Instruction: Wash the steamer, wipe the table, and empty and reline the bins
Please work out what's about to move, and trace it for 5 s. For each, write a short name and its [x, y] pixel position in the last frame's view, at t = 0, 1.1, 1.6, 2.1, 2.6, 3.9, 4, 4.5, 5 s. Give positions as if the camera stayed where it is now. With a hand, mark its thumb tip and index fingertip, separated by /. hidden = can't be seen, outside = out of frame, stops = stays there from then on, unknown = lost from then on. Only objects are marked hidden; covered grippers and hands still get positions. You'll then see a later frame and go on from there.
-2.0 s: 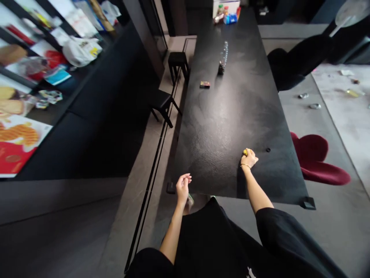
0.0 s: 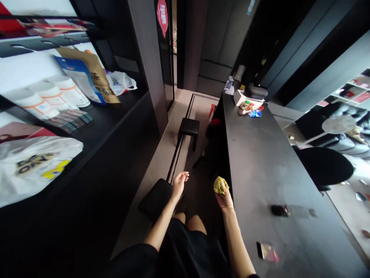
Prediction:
yellow cleaning cloth: [220, 185] [183, 93] [185, 79] [192, 62] [193, 55] [137, 37] [128, 33] [102, 29] [76, 21]
left hand: [187, 174]/[188, 173] [166, 85]/[167, 88] [179, 73]/[180, 76] [185, 58]/[185, 60] [187, 47]/[187, 49] [125, 30]/[125, 34] [118, 29]/[118, 32] [84, 23]/[83, 26] [56, 11]/[57, 14]
right hand: [224, 182]/[224, 179] [183, 93]/[183, 93] [185, 79]/[185, 79] [192, 62]/[192, 61] [193, 55]/[193, 54] [136, 37]/[136, 35] [128, 33]/[128, 32] [102, 29]/[101, 29] [76, 22]/[74, 20]

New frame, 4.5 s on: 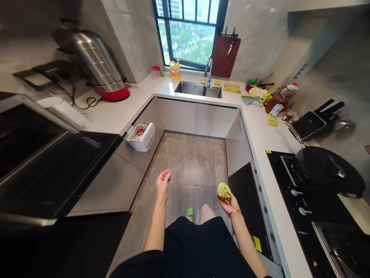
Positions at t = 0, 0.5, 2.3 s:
yellow cleaning cloth: [224, 192] [229, 125] [201, 92]
left hand: [171, 174]/[168, 172] [203, 111]/[202, 113] [199, 93]/[200, 94]
right hand: [225, 192]/[226, 190] [229, 126]/[229, 123] [201, 87]/[201, 89]

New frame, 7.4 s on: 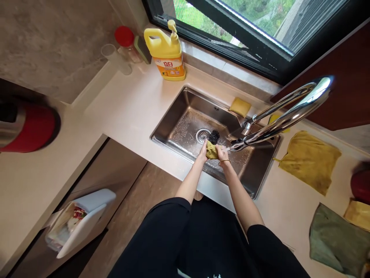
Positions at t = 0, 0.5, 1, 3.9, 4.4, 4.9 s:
yellow cleaning cloth: [212, 151] [210, 150] [209, 150] [202, 141] stops
right hand: [214, 144]/[214, 148] [209, 142]/[210, 150] [215, 141]/[213, 147] [200, 127]/[201, 134] [200, 129]/[200, 136] [207, 132]/[204, 134]

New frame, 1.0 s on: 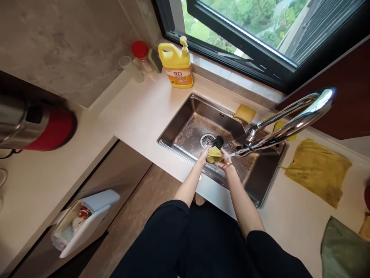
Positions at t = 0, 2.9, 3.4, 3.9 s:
yellow cleaning cloth: [214, 155] [207, 145] stops
right hand: [220, 146]/[217, 152] [206, 132]/[206, 138] [205, 134]/[205, 140] [212, 137]/[209, 139]

